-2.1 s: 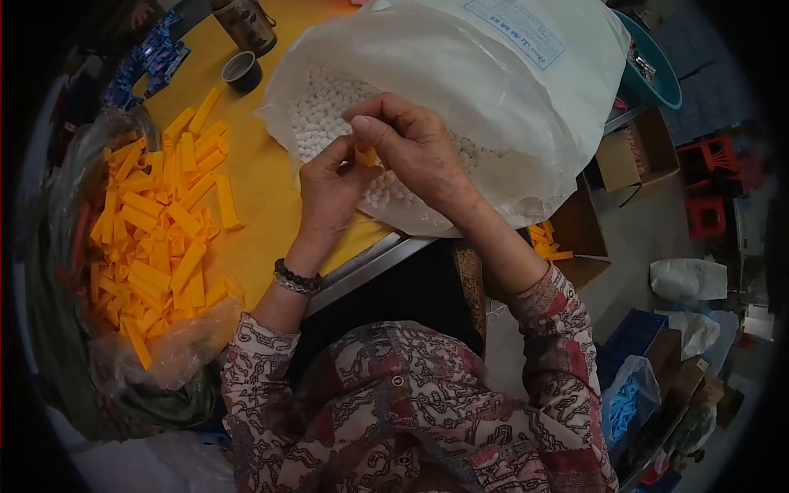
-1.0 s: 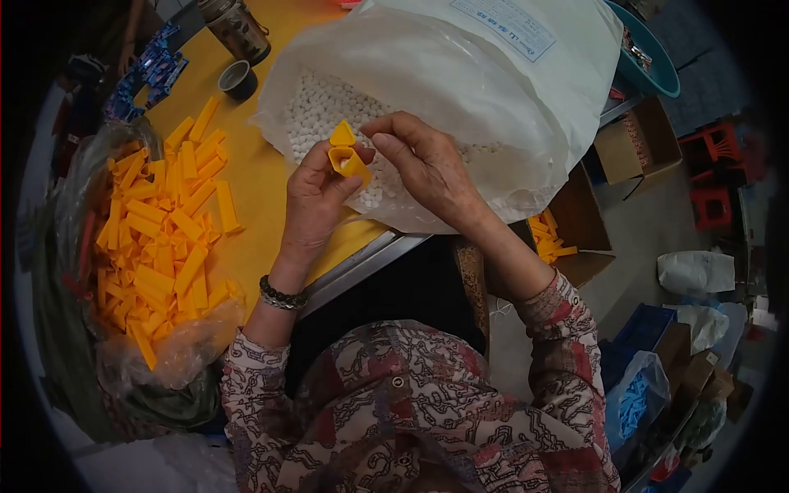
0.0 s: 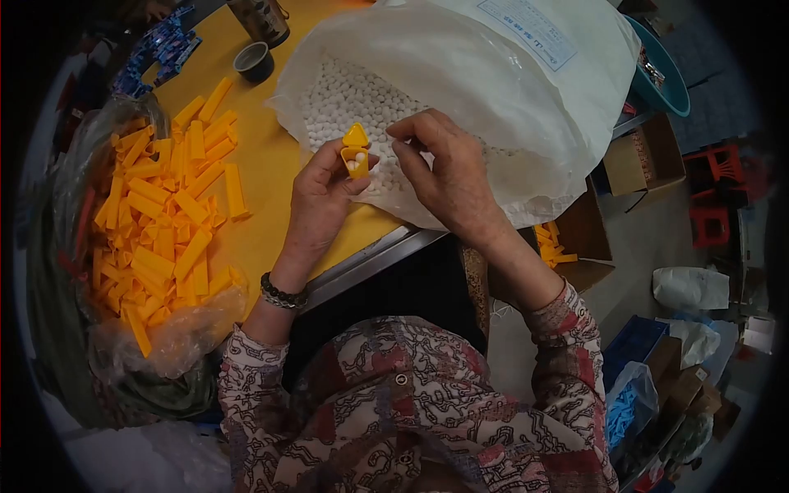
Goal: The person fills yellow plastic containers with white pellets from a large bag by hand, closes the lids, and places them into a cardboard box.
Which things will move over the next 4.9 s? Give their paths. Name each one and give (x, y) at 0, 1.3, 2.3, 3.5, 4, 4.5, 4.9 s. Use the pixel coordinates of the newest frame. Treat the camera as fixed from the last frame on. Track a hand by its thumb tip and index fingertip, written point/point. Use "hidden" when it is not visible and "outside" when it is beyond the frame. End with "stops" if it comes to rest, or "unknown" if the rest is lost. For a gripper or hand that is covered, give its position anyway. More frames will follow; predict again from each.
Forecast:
yellow plastic container: (356, 157) (374, 160) (429, 206) hidden hidden hidden hidden
left hand: (366, 180)/(367, 147) (382, 174)/(376, 141) (434, 209)/(422, 187) (231, 188)/(217, 166) (275, 178)/(265, 150) (368, 176)/(360, 142) (372, 171)/(361, 128)
right hand: (396, 152)/(396, 136) (413, 187)/(401, 158) (455, 224)/(446, 186) (572, 200)/(578, 203) (589, 224)/(588, 209) (443, 184)/(446, 153) (408, 199)/(411, 159)

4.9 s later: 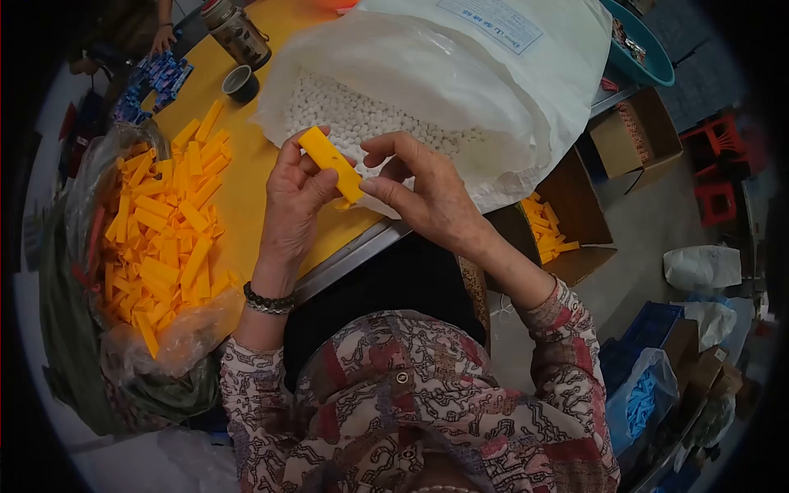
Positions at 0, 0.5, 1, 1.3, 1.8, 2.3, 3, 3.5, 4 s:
yellow plastic container: (332, 165) (342, 184) (324, 186) (328, 191) (333, 199) (343, 149) (353, 138) (354, 147) (349, 152)
handful of white pellets: hidden hidden hidden hidden hidden hidden (381, 119) (365, 126) (358, 128)
left hand: (335, 166)/(326, 131) (346, 189)/(334, 140) (325, 186)/(309, 143) (321, 191)/(305, 169) (346, 216)/(346, 184) (331, 164)/(334, 148) (364, 160)/(357, 131) (368, 163)/(357, 137) (363, 167)/(353, 139)
right hand: (368, 188)/(369, 151) (348, 179)/(355, 172) (350, 220)/(350, 180) (368, 199)/(373, 162) (371, 195)/(354, 176) (417, 147)/(410, 112) (375, 137)/(370, 118) (361, 122)/(353, 121) (352, 123)/(337, 123)

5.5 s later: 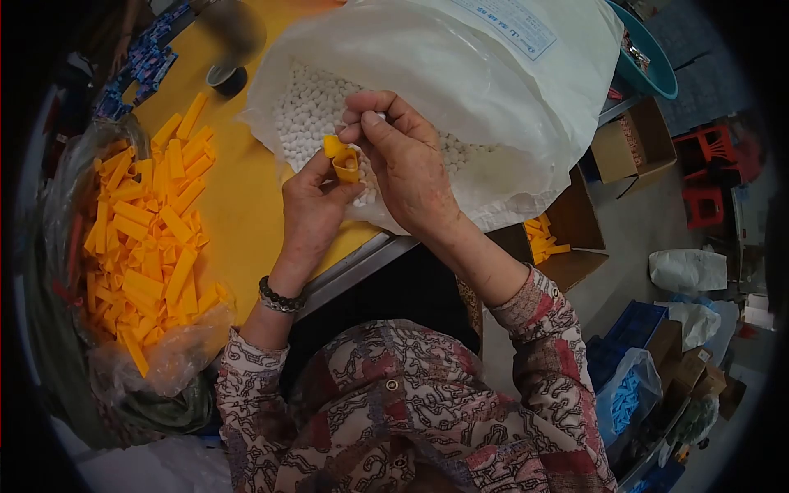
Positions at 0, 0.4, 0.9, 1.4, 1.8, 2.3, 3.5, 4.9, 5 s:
yellow plastic container: (345, 164) (347, 164) (351, 161) (342, 158) (335, 160) (355, 163) (359, 178) hidden hidden
handful of white pellets: (374, 121) (354, 161) (350, 158) (346, 156) (331, 158) (356, 167) hidden hidden hidden
left hand: (359, 185)/(350, 150) (360, 184)/(353, 154) (363, 180)/(360, 153) (358, 179)/(354, 149) (355, 177)/(349, 143) (372, 184)/(370, 150) (371, 189)/(367, 163) (171, 185)/(176, 157) (173, 183)/(181, 151)
right hand: (370, 114)/(352, 106) (362, 124)/(342, 118) (362, 126)/(338, 119) (380, 126)/(357, 118) (388, 147)/(375, 142) (401, 148)/(385, 147) (390, 198)/(377, 163) (553, 240)/(560, 237) (557, 237)/(564, 234)

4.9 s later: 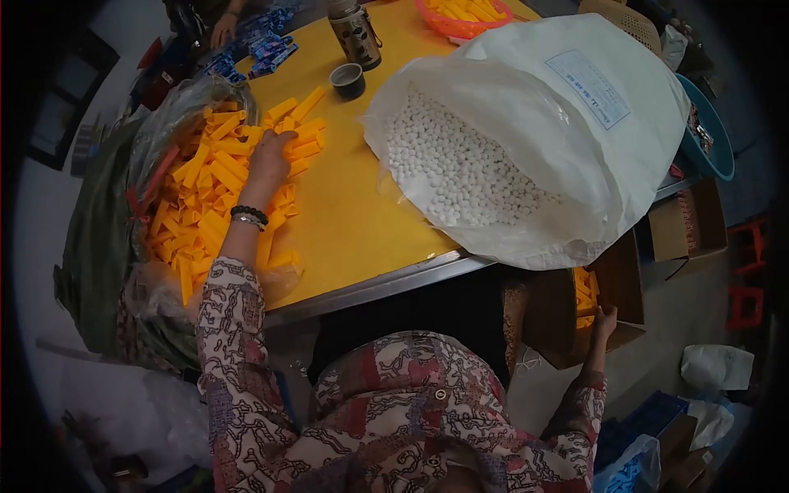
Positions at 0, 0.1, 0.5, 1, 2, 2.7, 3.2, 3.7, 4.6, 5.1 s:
yellow plastic container: hidden hidden hidden (410, 179) (456, 173) (449, 180) (438, 179) (442, 182) (429, 194) (427, 192)
handful of white pellets: hidden hidden hidden hidden (487, 159) (462, 160) (459, 165) (450, 175) (435, 191) (427, 197)
left hand: (276, 156)/(287, 134) (277, 155)/(293, 131) (306, 149)/(312, 131) (407, 186)/(407, 171) (459, 181)/(465, 164) (457, 185)/(457, 161) (447, 185)/(454, 166) (445, 184)/(455, 160) (426, 186)/(446, 181) (419, 185)/(441, 181)
right hand: (598, 307)/(605, 306) (603, 305)/(610, 304) (638, 273)/(642, 263) (500, 211)/(498, 193) (478, 171)/(479, 157) (462, 161)/(456, 149) (464, 162)/(456, 152) (464, 169)/(456, 159) (467, 168)/(461, 162) (472, 171)/(457, 160)

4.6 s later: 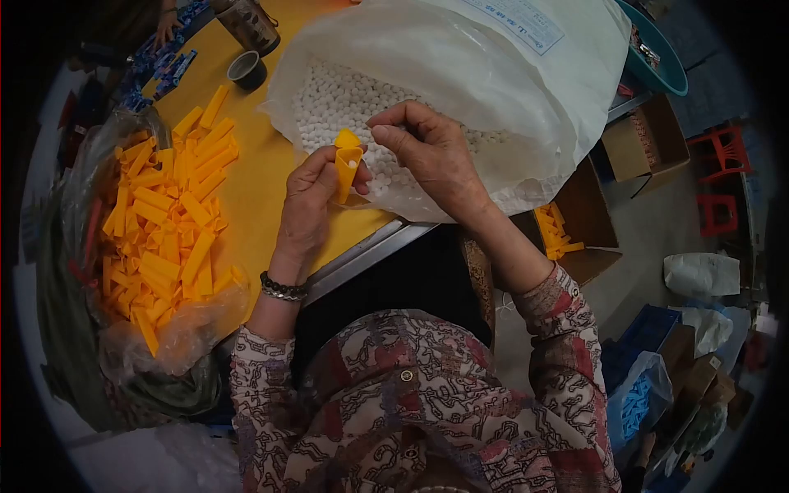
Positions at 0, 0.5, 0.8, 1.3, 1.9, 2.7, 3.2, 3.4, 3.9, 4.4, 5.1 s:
yellow plastic container: (346, 168) (344, 167) (354, 166) (353, 166) (348, 163) (364, 173) (581, 217) hidden hidden hidden hidden
left hand: (339, 160)/(364, 148) (333, 162)/(358, 150) (339, 152)/(365, 141) (337, 148)/(357, 133) (331, 149)/(359, 159) (343, 153)/(359, 165) (212, 154)/(206, 146) (205, 126)/(204, 114) (226, 121)/(219, 109) (225, 148)/(218, 129) (347, 171)/(342, 150)
right hand: (381, 129)/(373, 123) (388, 130)/(367, 123) (378, 117)/(360, 97) (367, 117)/(357, 94) (374, 155)/(369, 134) (372, 186)/(373, 157) (604, 212)/(602, 211) (575, 228)/(577, 228) (562, 214)/(563, 207) (611, 195)/(611, 180) (433, 154)/(429, 139)

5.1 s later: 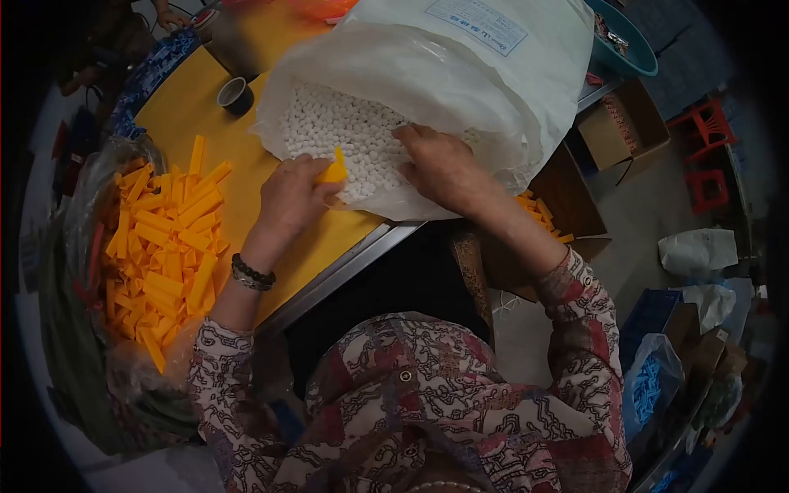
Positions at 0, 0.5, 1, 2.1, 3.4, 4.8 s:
yellow plastic container: (332, 171) (370, 147) (361, 143) (347, 155) (343, 159) (394, 189)
handful of white pellets: hidden hidden (383, 120) (358, 137) (372, 147) hidden
left hand: (333, 182)/(328, 163) (377, 165)/(362, 152) (368, 160)/(364, 142) (359, 167)/(354, 146) (347, 175)/(348, 152) (408, 195)/(387, 168)
right hand: (410, 158)/(406, 145) (397, 159)/(391, 131) (383, 133)/(375, 115) (357, 146)/(347, 134) (352, 161)/(344, 137) (413, 198)/(414, 164)

